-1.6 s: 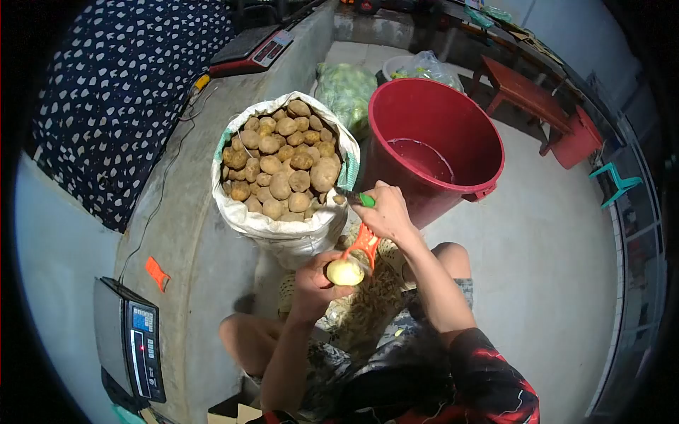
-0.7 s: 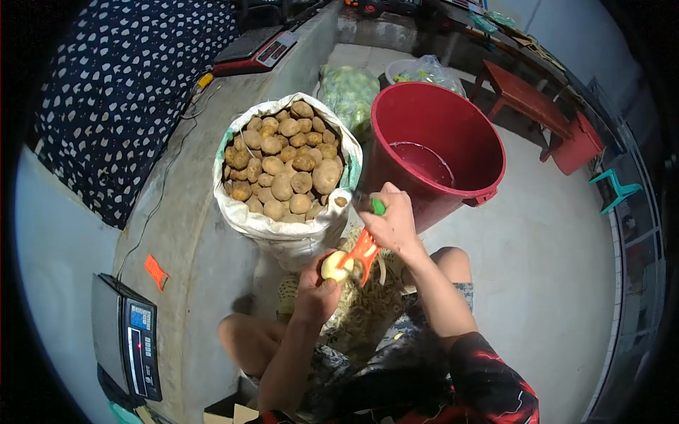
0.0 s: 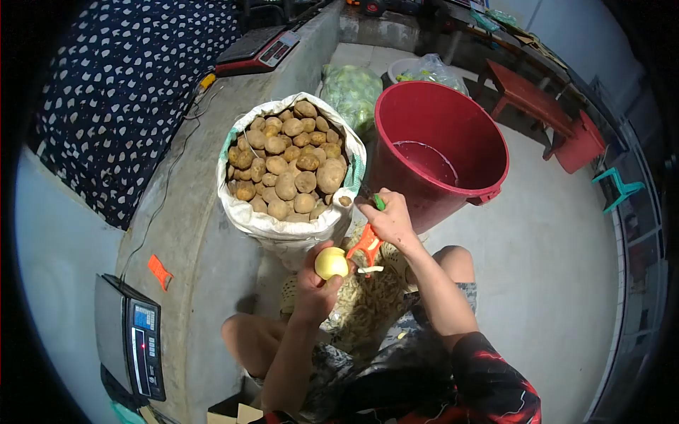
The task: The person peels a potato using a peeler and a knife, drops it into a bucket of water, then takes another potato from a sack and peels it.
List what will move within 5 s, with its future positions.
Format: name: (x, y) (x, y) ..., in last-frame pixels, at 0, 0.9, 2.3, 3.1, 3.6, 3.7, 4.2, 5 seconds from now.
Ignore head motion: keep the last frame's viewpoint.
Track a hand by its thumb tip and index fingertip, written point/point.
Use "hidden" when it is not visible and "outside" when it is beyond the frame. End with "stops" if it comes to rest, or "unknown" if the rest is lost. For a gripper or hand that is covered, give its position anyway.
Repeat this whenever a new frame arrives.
small round peeled potato: (331, 264) (351, 271) (349, 273) (350, 273) (351, 273) (350, 273) (345, 265) (335, 262)
orange peeler: (367, 243) (373, 238) (378, 235) (374, 257) (374, 243) (378, 236) (366, 256) (372, 241)
green-handled knife: (376, 199) (376, 196) (387, 191) (371, 211) (373, 198) (382, 191) (372, 214) (383, 194)
left hand: (340, 277)/(330, 243) (351, 288)/(347, 254) (348, 284)/(347, 254) (360, 289)/(351, 255) (353, 287)/(349, 255) (350, 285)/(348, 255) (335, 271)/(349, 251) (342, 273)/(330, 243)
right hand: (360, 208)/(370, 211) (368, 206)/(378, 206) (373, 202)/(382, 202) (361, 223)/(371, 218) (365, 207)/(381, 206) (370, 203)/(381, 204) (363, 218)/(379, 212) (367, 204)/(379, 205)

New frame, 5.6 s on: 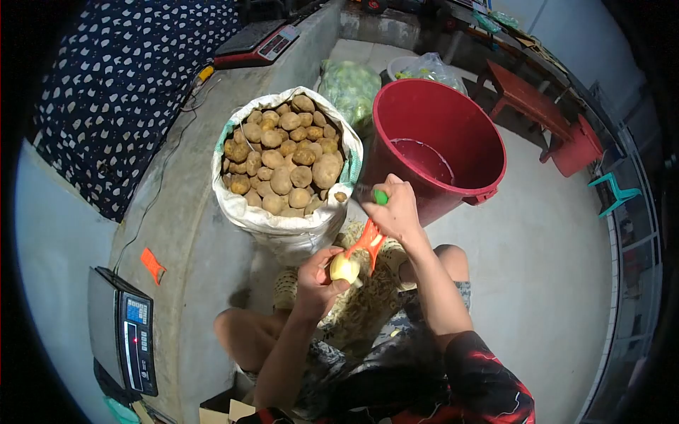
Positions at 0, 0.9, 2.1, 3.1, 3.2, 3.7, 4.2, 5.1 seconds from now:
small round peeled potato: (344, 269) (340, 266) (337, 268) (339, 268) (339, 269) (336, 261) (337, 264) (331, 261)
orange peeler: (369, 241) (362, 253) (373, 228) (366, 237) (371, 229) (365, 248) (364, 232) (361, 249)
green-handled knife: (375, 195) (366, 207) (386, 186) (375, 192) (384, 190) (380, 200) (380, 189) (376, 202)
left hand: (350, 283)/(341, 249) (345, 281)/(341, 250) (339, 284)/(336, 250) (345, 280)/(337, 250) (342, 283)/(337, 251) (340, 279)/(332, 246) (340, 280)/(333, 247) (334, 273)/(328, 243)
right hand: (362, 206)/(375, 201) (357, 214)/(371, 208) (370, 195)/(378, 201) (361, 202)/(372, 201) (364, 200)/(375, 204) (363, 205)/(376, 209) (363, 194)/(380, 200) (359, 205)/(374, 210)

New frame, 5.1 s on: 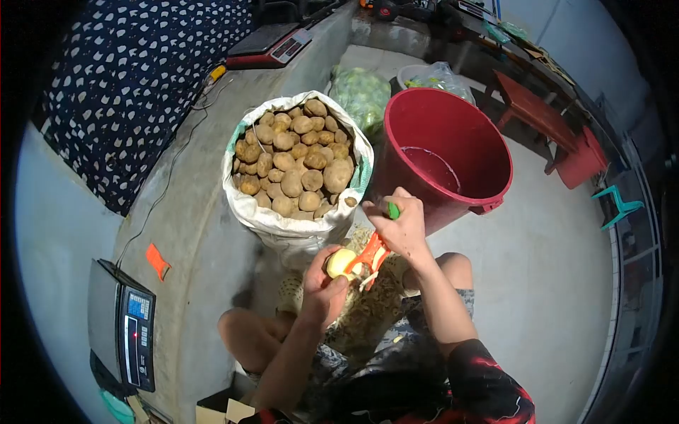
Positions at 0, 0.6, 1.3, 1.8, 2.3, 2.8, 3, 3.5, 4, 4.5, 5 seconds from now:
small round peeled potato: (342, 264) (339, 250) (353, 273) (348, 270) (335, 253) (424, 159) (429, 162) hidden hidden hidden hidden
orange peeler: (371, 253) (384, 231) (379, 237) (374, 252) (390, 234) (422, 235) (433, 242) (432, 249) (393, 253) (390, 256) (387, 257)
green-handled knife: (387, 208) (403, 191) (392, 195) (387, 209) (405, 195) (445, 198) (452, 206) (449, 209) (407, 215) (403, 217) (396, 219)
left hand: (345, 276)/(339, 247) (333, 263)/(334, 237) (359, 293)/(353, 259) (345, 283)/(348, 253) (327, 257)/(328, 240) (432, 168)/(424, 149) (435, 169)/(433, 151) (401, 186)/(397, 168) (339, 263)/(332, 236) (298, 211)/(293, 198) (308, 226)/(300, 210)
right hand: (370, 210)/(385, 215) (384, 196)/(396, 201) (375, 206)/(381, 213) (373, 211)/(386, 208) (397, 202)/(404, 203) (425, 193)/(434, 204) (429, 199)/(442, 212) (428, 205)/(436, 211) (397, 220)/(409, 225) (392, 223)/(405, 227) (388, 227)/(399, 227)

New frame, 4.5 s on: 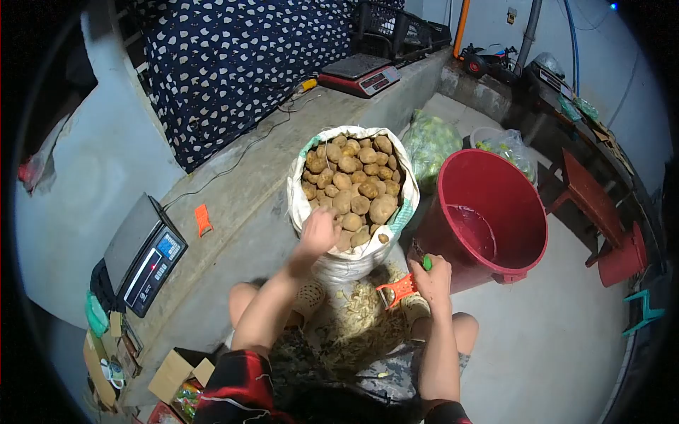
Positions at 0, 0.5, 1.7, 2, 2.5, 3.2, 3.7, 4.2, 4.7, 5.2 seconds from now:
oblong brown potato: (343, 241) (342, 233) (360, 250) (350, 242) (357, 247) (358, 251) (368, 265) (365, 273) (367, 278) (365, 278)
orange peeler: (400, 289) (398, 290) (383, 291) (370, 297) (366, 297) (382, 287) (393, 269) (385, 267) (397, 259) (402, 259)
green-handled knife: (423, 260) (417, 260) (399, 256) (386, 263) (375, 268) (393, 250) (415, 234) (401, 229) (413, 222) (420, 226)
left hand: (338, 225)/(338, 213) (342, 240)/(341, 226) (353, 255)/(366, 240) (337, 236)/(354, 227) (358, 268)/(359, 230) (357, 270)/(356, 238) (365, 279)/(368, 252) (363, 291)/(367, 261) (362, 294)/(374, 266) (359, 292)/(373, 265)
right hand: (412, 261)/(423, 269) (408, 264)/(418, 268) (391, 258)/(397, 267) (381, 266)/(388, 272) (377, 267)/(382, 270) (395, 256)/(399, 261) (403, 229)/(409, 240) (393, 221)/(399, 234) (409, 220)/(413, 235) (411, 226)/(414, 239)

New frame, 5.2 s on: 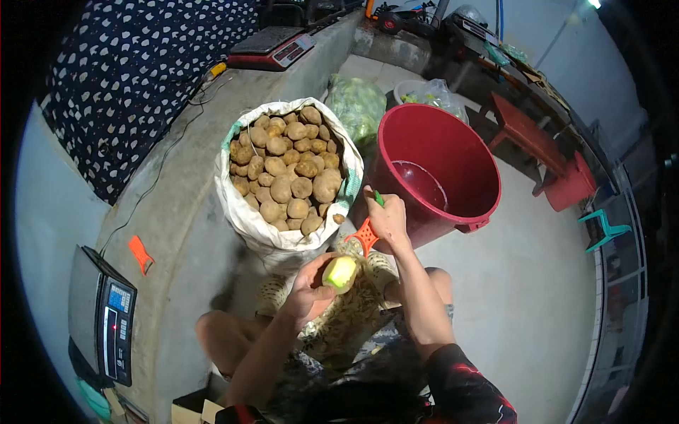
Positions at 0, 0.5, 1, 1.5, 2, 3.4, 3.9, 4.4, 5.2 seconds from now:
orange peeler: (365, 236) (360, 251) (362, 259) (365, 248) (369, 238) (363, 266) (368, 262) (373, 238) (372, 240)
green-handled knife: (376, 196) (372, 204) (371, 212) (372, 201) (381, 198) (371, 220) (375, 216) (384, 196) (382, 196)
right hand: (366, 198)/(372, 211) (361, 200)/(371, 215) (363, 205)/(371, 217) (364, 200)/(371, 212) (372, 194)/(379, 212) (369, 204)/(381, 224) (372, 201)/(384, 220) (378, 197)/(384, 211) (376, 192)/(386, 208)

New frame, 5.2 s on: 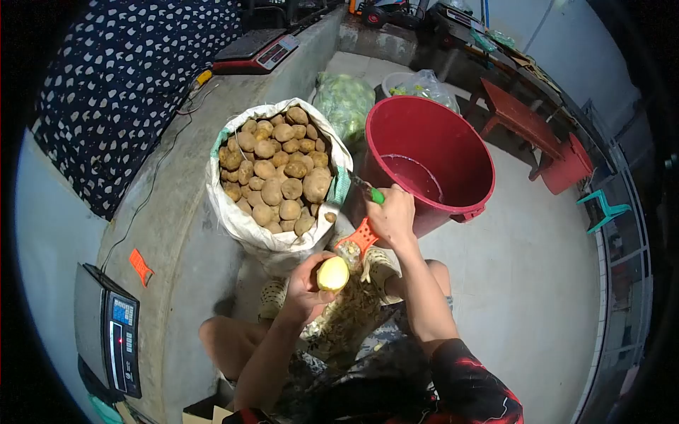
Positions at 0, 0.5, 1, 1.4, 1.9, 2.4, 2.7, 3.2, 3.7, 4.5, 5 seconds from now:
orange peeler: (363, 236) (365, 234) (358, 255) (364, 246) (367, 232) (363, 244) (362, 249) (367, 234) (364, 250) (365, 245) (368, 232)
green-handled knife: (370, 191) (376, 192) (369, 204) (374, 197) (379, 190) (383, 198) (373, 201) (378, 191) (381, 198) (379, 196) (383, 191)
left hand: (335, 296)/(333, 255) (323, 297)/(335, 255) (329, 289)/(328, 248) (319, 292)/(335, 254) (310, 296)/(331, 255) (320, 286)/(331, 249) (324, 293)/(332, 253) (318, 296)/(332, 257) (323, 292)/(328, 248) (324, 298)/(329, 254) (316, 299)/(331, 255)
right hand: (364, 187)/(375, 203) (365, 195)/(367, 211) (358, 205)/(365, 215) (356, 199)/(366, 210) (365, 191)/(379, 201) (359, 196)/(372, 208) (358, 199)/(371, 209) (361, 192)/(368, 205) (362, 198)/(372, 210) (364, 193)/(382, 204) (363, 188)/(374, 204)

